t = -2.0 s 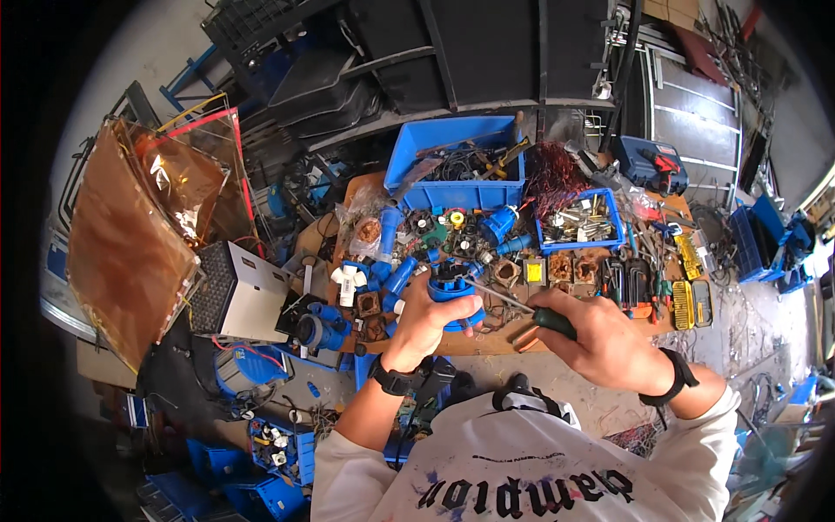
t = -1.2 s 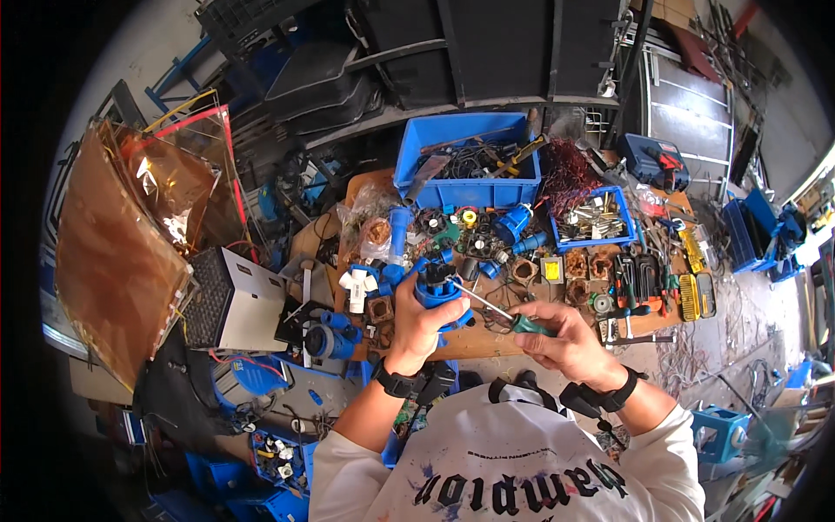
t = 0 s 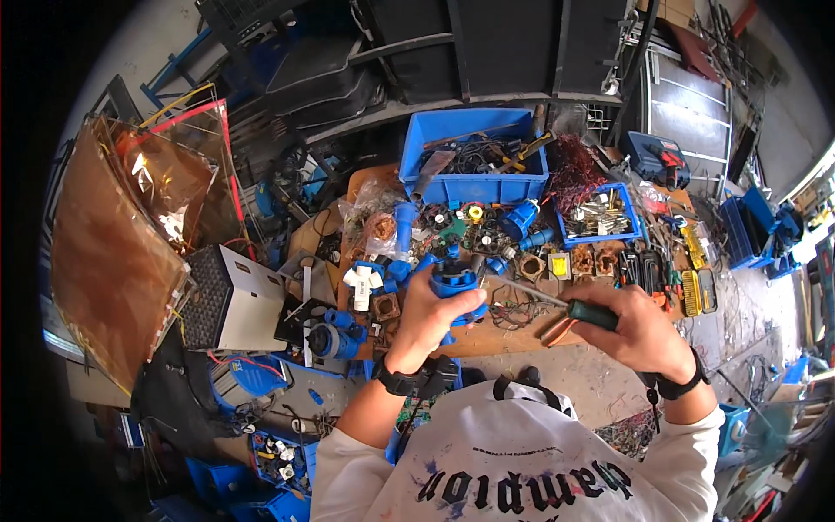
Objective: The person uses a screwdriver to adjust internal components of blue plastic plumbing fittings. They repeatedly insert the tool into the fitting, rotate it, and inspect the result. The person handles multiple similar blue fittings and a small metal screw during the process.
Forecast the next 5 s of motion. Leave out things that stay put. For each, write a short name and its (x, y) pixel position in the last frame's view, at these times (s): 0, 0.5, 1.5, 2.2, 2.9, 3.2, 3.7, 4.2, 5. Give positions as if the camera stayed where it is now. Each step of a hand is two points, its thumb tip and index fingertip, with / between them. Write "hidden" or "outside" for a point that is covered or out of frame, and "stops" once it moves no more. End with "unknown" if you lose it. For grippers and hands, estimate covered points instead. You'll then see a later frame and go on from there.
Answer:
blue cylindrical plastic fitting: (457, 290) (463, 284) (451, 278) (459, 299) (456, 323) (456, 324) (464, 332) (471, 334) (449, 312)
green-handled screwdriver: (566, 305) (550, 317) (525, 319) (584, 317) (569, 337) (574, 336) (595, 340) (596, 341) (541, 324)
black plastic insert cap: (451, 268) (465, 267) (451, 263) (452, 272) (448, 289) (448, 289) (461, 298) (468, 302) (442, 288)
left hand: (480, 291)/(470, 274) (492, 292)/(478, 270) (484, 282)/(467, 264) (479, 296)/(480, 281) (475, 329)/(485, 295) (473, 332)/(487, 291) (462, 348)/(500, 305) (475, 355)/(505, 313) (467, 318)/(470, 291)
right hand: (578, 329)/(566, 298) (563, 344)/(557, 310) (532, 343)/(519, 327) (601, 345)/(593, 314) (591, 373)/(582, 337) (602, 374)/(591, 332) (629, 382)/(619, 338) (629, 383)/(619, 340) (562, 348)/(554, 321)

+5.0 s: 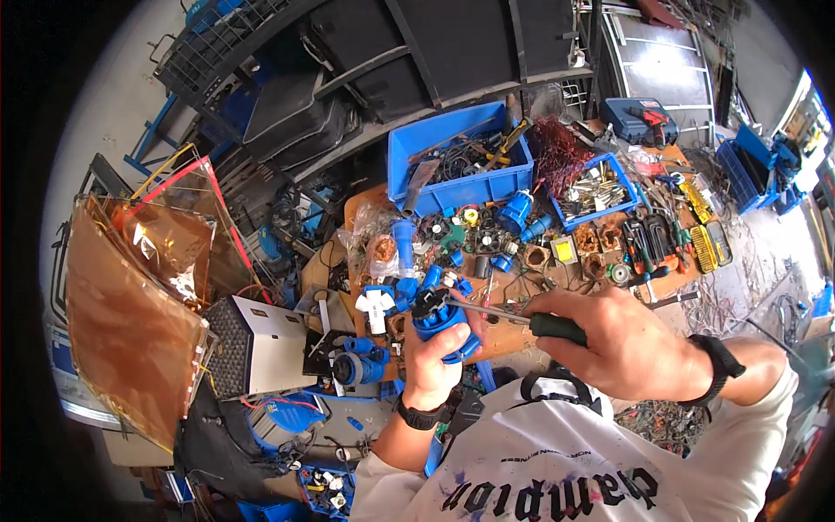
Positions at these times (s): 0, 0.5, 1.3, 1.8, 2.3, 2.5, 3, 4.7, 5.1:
blue cylindrical plastic fitting: (442, 324) (444, 320) (481, 325) (449, 341) (457, 351) (447, 350) (447, 346) (452, 299) (452, 302)
green-handled screwdriver: (530, 321) (525, 320) (537, 298) (573, 327) (558, 345) (546, 350) (539, 351) (567, 325) (554, 329)
black plastic insert cap: (431, 301) (435, 296) (472, 301) (444, 312) (450, 322) (441, 322) (443, 319) (452, 279) (450, 285)
left hand: (459, 327)/(461, 299) (463, 314)/(461, 294) (504, 338)/(509, 314) (436, 351)/(478, 324) (453, 364)/(486, 332) (448, 364)/(476, 332) (452, 362)/(476, 316) (490, 306)/(460, 265) (485, 308)/(453, 282)
right hand: (555, 342)/(543, 316) (542, 341)/(534, 314) (555, 326)/(543, 291) (592, 349)/(579, 319) (582, 373)/(572, 337) (563, 377)/(558, 338) (548, 377)/(544, 347) (578, 349)/(567, 319) (570, 355)/(560, 321)

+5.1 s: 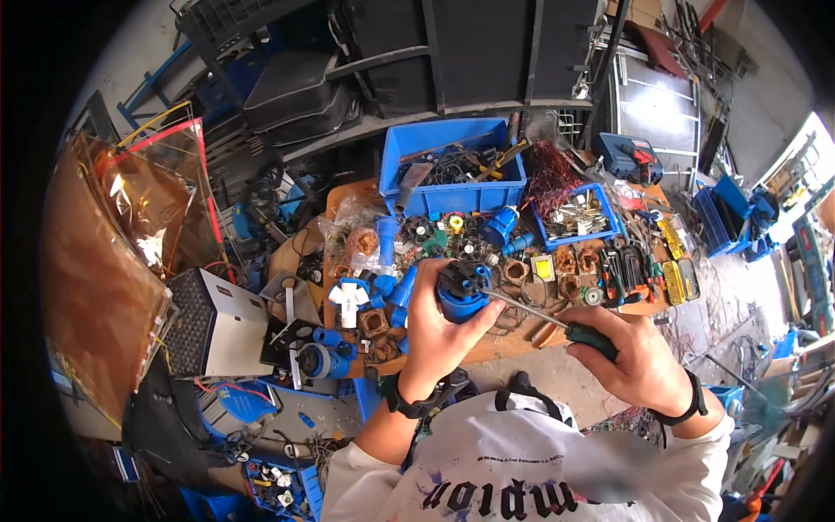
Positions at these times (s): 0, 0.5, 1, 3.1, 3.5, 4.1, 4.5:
blue cylindrical plastic fitting: (462, 295) (449, 282) (438, 276) (454, 269) (449, 268) (449, 278) (453, 289)
green-handled screwdriver: (565, 326) (538, 319) (517, 320) (540, 292) (526, 290) (530, 289) (536, 308)
black plastic insert cap: (462, 278) (442, 266) (432, 263) (453, 247) (445, 249) (445, 254) (446, 267)
left hand: (495, 304)/(464, 276) (480, 285)/(448, 257) (466, 273)/(435, 255) (483, 282)/(465, 253) (480, 282)/(460, 255) (470, 289)/(457, 263) (472, 301)/(465, 272)
right hand: (578, 351)/(571, 320) (552, 349)/(553, 314) (524, 342)/(523, 316) (551, 315)/(546, 296) (536, 311)/(532, 294) (536, 313)/(529, 300) (543, 327)/(539, 308)

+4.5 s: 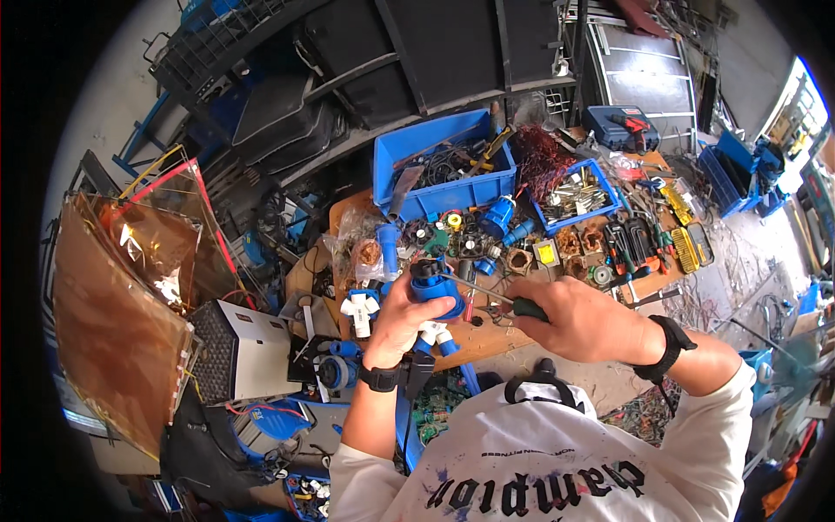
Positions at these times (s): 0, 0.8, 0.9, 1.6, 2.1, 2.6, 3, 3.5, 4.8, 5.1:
blue cylindrical plastic fitting: (436, 291) (497, 273) (506, 270) (540, 260) (557, 268) (562, 271) (562, 271) (552, 277) (438, 299) (414, 313)
green-handled screwdriver: (511, 301) (582, 305) (590, 306) (611, 296) (635, 296) (626, 303) (624, 295) (619, 259) (513, 267) (488, 270)
black plastic insert cap: (425, 271) (493, 264) (500, 260) (535, 248) (552, 254) (556, 257) (556, 254) (551, 266) hidden hidden
left hand: (454, 301)/(446, 273) (529, 273)/(513, 268) (536, 268)/(520, 266) (570, 262)/(554, 256) (588, 279)/(569, 264) (592, 271)/(578, 266) (592, 271)/(573, 264) (574, 279)/(554, 270) (460, 306)/(443, 287) (443, 316)/(420, 298)
right hand: (520, 321)/(516, 301) (588, 320)/(578, 310) (595, 321)/(585, 310) (614, 312)/(604, 304) (641, 313)/(643, 297) (629, 318)/(625, 305) (629, 313)/(622, 301) (600, 295)/(606, 267) (509, 263)/(503, 274) (477, 272)/(479, 270)

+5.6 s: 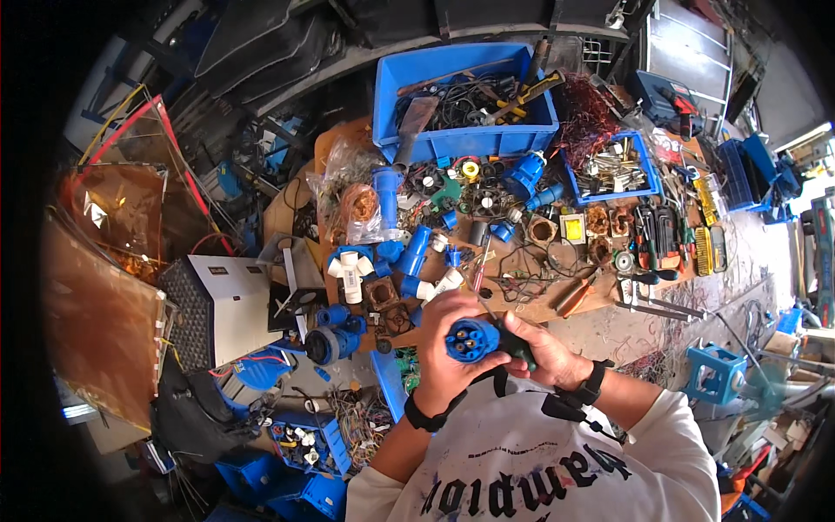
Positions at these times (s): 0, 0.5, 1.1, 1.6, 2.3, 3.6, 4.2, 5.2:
blue cylindrical plastic fitting: (470, 339) (560, 308) (600, 325) (630, 319) (614, 337) (631, 316) (663, 330) (755, 344)
green-handled screwdriver: (502, 333) (592, 282) (655, 302) (669, 280) (672, 336) (653, 280) (687, 297) (767, 334)
left hand: (510, 355)/(474, 311) (464, 303)/(531, 265) (524, 291)/(570, 287) (537, 304)/(579, 287) (540, 294)/(583, 286) (608, 347)/(622, 343) (556, 279)/(552, 273) (602, 200)/(601, 212)
right hand: (511, 312)/(491, 330) (569, 330)/(568, 279) (590, 364)/(631, 277) (656, 356)/(649, 270) (608, 380)/(653, 308) (673, 329)/(635, 269) (701, 346)/(665, 297) (769, 354)/(757, 333)

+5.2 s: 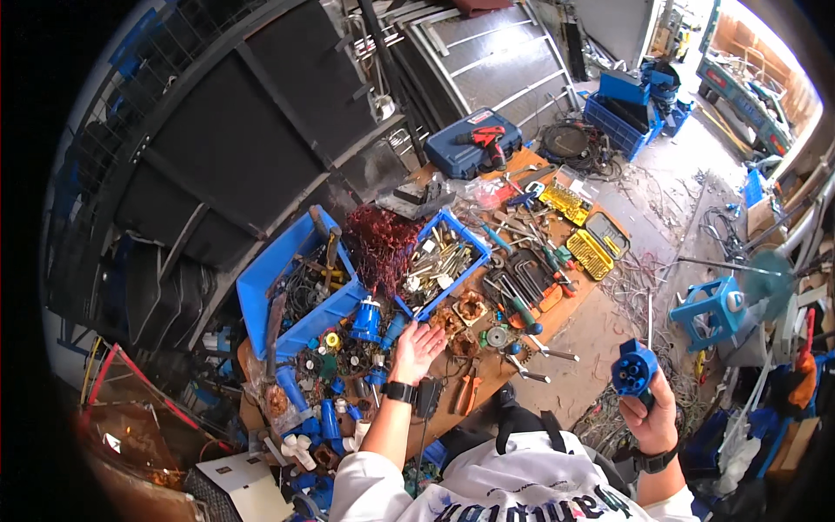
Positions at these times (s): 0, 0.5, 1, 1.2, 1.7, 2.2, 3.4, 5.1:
blue cylindrical plastic fitting: (634, 371) (456, 435) outside outside outside outside outside outside
green-handled screwdriver: (650, 346) (471, 429) (358, 514) (363, 498) outside (483, 521) (502, 502) (464, 465)
left hand: (413, 322)/(428, 325) (392, 452)/(368, 420) outside/(322, 512) outside outside (381, 520)/outside outside (385, 521)/(329, 506)
right hand: (660, 374)/(639, 350) (482, 421)/(450, 425) (351, 508)/(350, 503) (369, 509)/(364, 497) outside (515, 517)/outside (520, 518)/(492, 500) (476, 477)/(462, 459)

